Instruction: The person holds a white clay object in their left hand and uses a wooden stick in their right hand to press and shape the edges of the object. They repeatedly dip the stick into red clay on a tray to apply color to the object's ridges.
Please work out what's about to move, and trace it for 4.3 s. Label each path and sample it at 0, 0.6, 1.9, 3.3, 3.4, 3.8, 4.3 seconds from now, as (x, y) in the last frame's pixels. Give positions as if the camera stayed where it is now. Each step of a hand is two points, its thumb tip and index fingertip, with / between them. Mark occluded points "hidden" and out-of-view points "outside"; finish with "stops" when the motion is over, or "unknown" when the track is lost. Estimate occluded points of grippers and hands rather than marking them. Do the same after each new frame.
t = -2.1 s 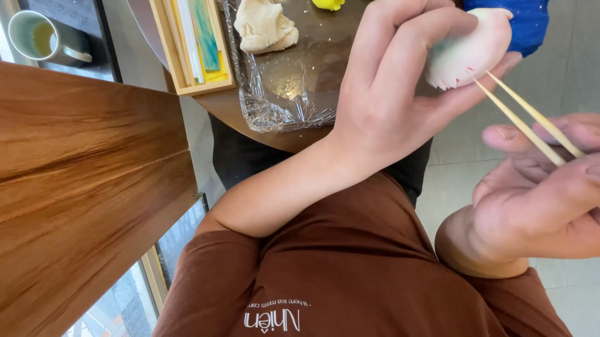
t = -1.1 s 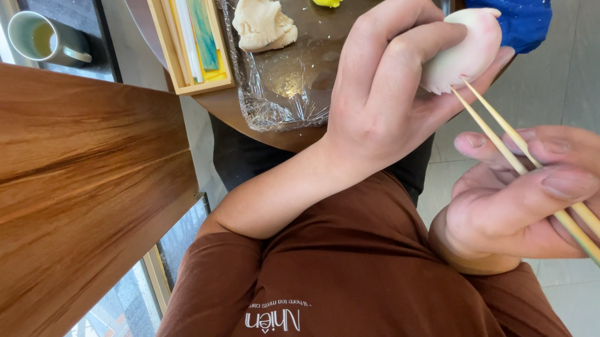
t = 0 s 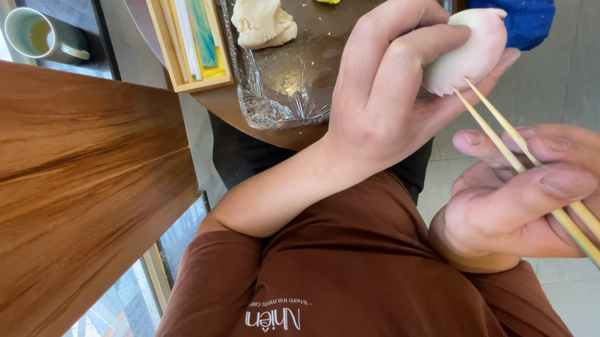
white clay shell with red ridges: (467, 53) (469, 56) (473, 66) (443, 50) (426, 43) (423, 63) (408, 74)
pair of pointed wooden chopsticks: (534, 172) (536, 172) (536, 183) (565, 151) (567, 121) (571, 64) (557, 24)
left hand: (504, 56)/(456, 32) (507, 60)/(459, 36) (517, 69)/(462, 48) (471, 85)/(431, 27) (436, 58)/(421, 26) (410, 63)/(424, 40) (392, 63)/(417, 71)
right hand: (582, 171)/(529, 146) (582, 171)/(530, 156) (580, 181)/(534, 175) outside/(584, 156) outside/(566, 164) outside/(597, 52) (575, 5)/(571, 12)

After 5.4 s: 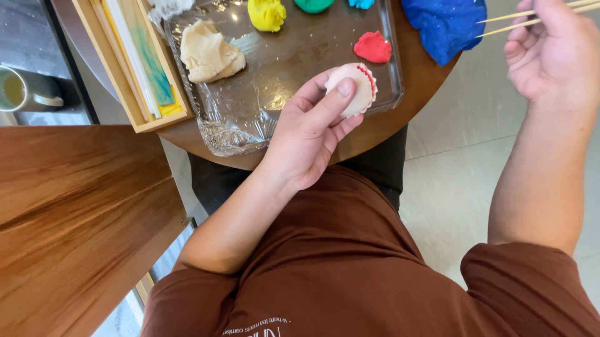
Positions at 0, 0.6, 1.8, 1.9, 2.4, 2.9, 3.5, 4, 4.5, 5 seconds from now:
white clay shell with red ridges: (352, 89) (344, 93) (367, 97) (367, 103) (368, 110) (367, 112) (367, 115) (367, 116) (365, 118) (362, 119)
pair of pointed wooden chopsticks: (544, 14) (552, 22) (484, 213) (474, 216) (455, 215) stops
left hand: (348, 85)/(354, 73) (337, 91)/(342, 76) (401, 111)/(358, 77) (400, 117)/(358, 83) (398, 123)/(361, 89) (392, 129)/(357, 92) (389, 133)/(359, 95) (398, 127)/(357, 96) (393, 136)/(357, 98) (383, 139)/(355, 100)
right hand: outside/(523, 6) (525, 7)/(519, 7) (509, 239)/(506, 195) (491, 244)/(486, 199) (465, 230)/(466, 188) (463, 231)/(462, 190) stops

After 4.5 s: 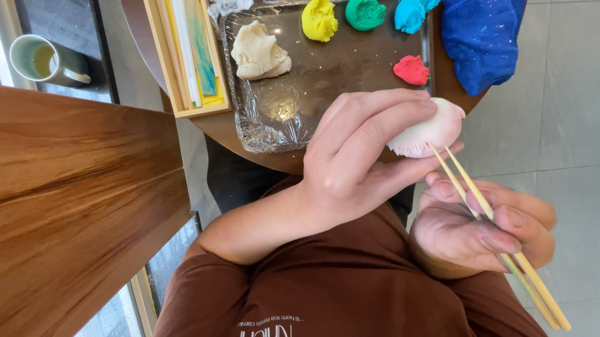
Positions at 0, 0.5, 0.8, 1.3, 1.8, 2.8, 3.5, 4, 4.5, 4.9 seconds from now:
white clay shell with red ridges: (428, 128) (426, 129) (430, 131) (433, 131) (434, 135) (435, 139) (429, 135) (426, 132) stops
pair of pointed wooden chopsticks: (502, 236) (498, 234) (502, 235) (502, 235) (513, 241) (510, 243) (506, 241) (513, 237) (514, 240) (508, 241)
left hand: (453, 148)/(426, 109) (444, 150)/(423, 110) (446, 150)/(425, 114) (447, 149)/(429, 112) (453, 147)/(428, 116) (450, 153)/(431, 122) (446, 156)/(427, 119) (445, 147)/(423, 116) (448, 144)/(425, 116) (437, 145)/(422, 114)
right hand: (512, 251)/(509, 213) (509, 248)/(506, 211) (515, 254)/(511, 214) (515, 251)/(512, 212) (533, 263)/(526, 217) (525, 259)/(520, 225) (518, 252)/(511, 213) (520, 231)/(525, 209) (530, 266)/(526, 217) (529, 266)/(522, 222)

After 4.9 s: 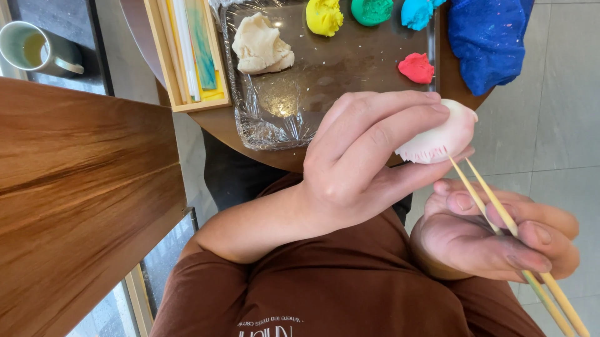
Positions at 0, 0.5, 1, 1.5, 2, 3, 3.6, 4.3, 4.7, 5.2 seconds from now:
white clay shell with red ridges: (439, 133) (442, 138) (442, 139) (443, 140) (444, 140) (445, 138) (374, 61) (396, 70) (465, 56) (380, 60)
pair of pointed wooden chopsticks: (519, 247) (524, 249) (524, 249) (523, 250) (524, 250) (523, 243) (535, 116) (523, 126) (551, 189) (554, 146)
left hand: (450, 147)/(436, 115) (460, 154)/(440, 118) (459, 154)/(441, 121) (458, 157)/(439, 121) (456, 161)/(439, 121) (455, 156)/(442, 120) (376, 61)/(367, 47) (426, 89)/(388, 54) (511, 68)/(451, 39) (380, 53)/(388, 47)
right hand: (541, 274)/(534, 227) (545, 271)/(540, 222) (544, 271)/(540, 223) (545, 273)/(540, 225) (542, 263)/(538, 224) (540, 254)/(530, 218) (501, 83)/(488, 95) (513, 96)/(500, 105) outside/(567, 173) outside/(543, 168)

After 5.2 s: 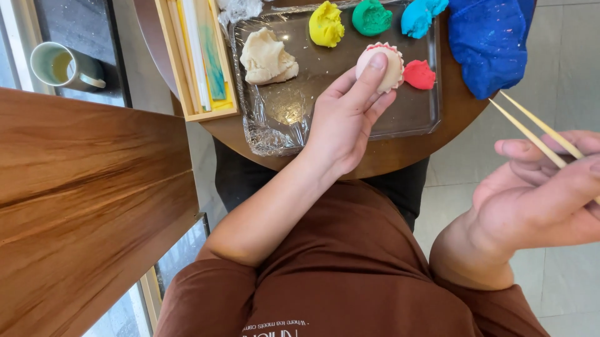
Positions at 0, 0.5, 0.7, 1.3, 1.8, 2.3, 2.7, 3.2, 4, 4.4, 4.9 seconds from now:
white clay shell with red ridges: (380, 67) (375, 67) (379, 65) (439, 52) (464, 69) (449, 76) (448, 78) stops
pair of pointed wooden chopsticks: (551, 146) (536, 148) (531, 147) (523, 177) (549, 204) (527, 190) (521, 190) (518, 194) (518, 191) (518, 191) (521, 195)
left hand: (378, 61)/(387, 55) (383, 68)/(384, 55) (389, 77)/(385, 53) (460, 69)/(424, 19) (489, 79)/(449, 50) (470, 87)/(432, 57) (466, 91)/(432, 59) (466, 94)/(429, 62) (468, 92)/(432, 60) (471, 89)/(434, 60) (473, 95)/(433, 63)
right hand: outside/(543, 168) (573, 138)/(535, 136) (570, 136)/(529, 138) (537, 159)/(520, 144) outside/(558, 178) (565, 195)/(531, 166) (556, 188)/(529, 167) (548, 184)/(519, 169) stops

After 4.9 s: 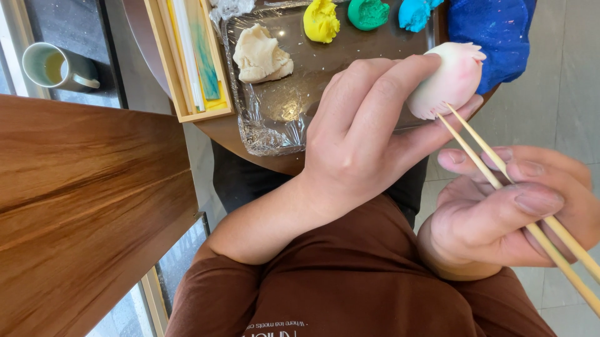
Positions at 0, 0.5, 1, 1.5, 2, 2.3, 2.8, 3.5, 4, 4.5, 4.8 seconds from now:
white clay shell with red ridges: (448, 81) (447, 82) (449, 84) (452, 86) (451, 90) (450, 92) (447, 88) (448, 88) (447, 87) (409, 76) (385, 78)
pair of pointed wooden chopsticks: (523, 200) (522, 202) (523, 203) (524, 205) (525, 215) (523, 221) (526, 221) (531, 216) (531, 217) (551, 162) (599, 74)
left hand: (472, 95)/(429, 62) (471, 100)/(428, 63) (473, 104)/(428, 65) (477, 109)/(430, 69) (479, 113)/(430, 74) (479, 113)/(430, 77) (478, 109)/(425, 74) (476, 112)/(426, 72) (476, 107)/(425, 71) (415, 97)/(402, 57) (388, 90)/(381, 65)
right hand: (548, 191)/(524, 171) (553, 191)/(517, 171) (554, 195)/(514, 177) (557, 201)/(512, 182) (554, 203)/(516, 185) (549, 201)/(492, 191) (560, 208)/(522, 186) (574, 224)/(529, 196) (579, 228)/(532, 196) outside/(574, 158) outside

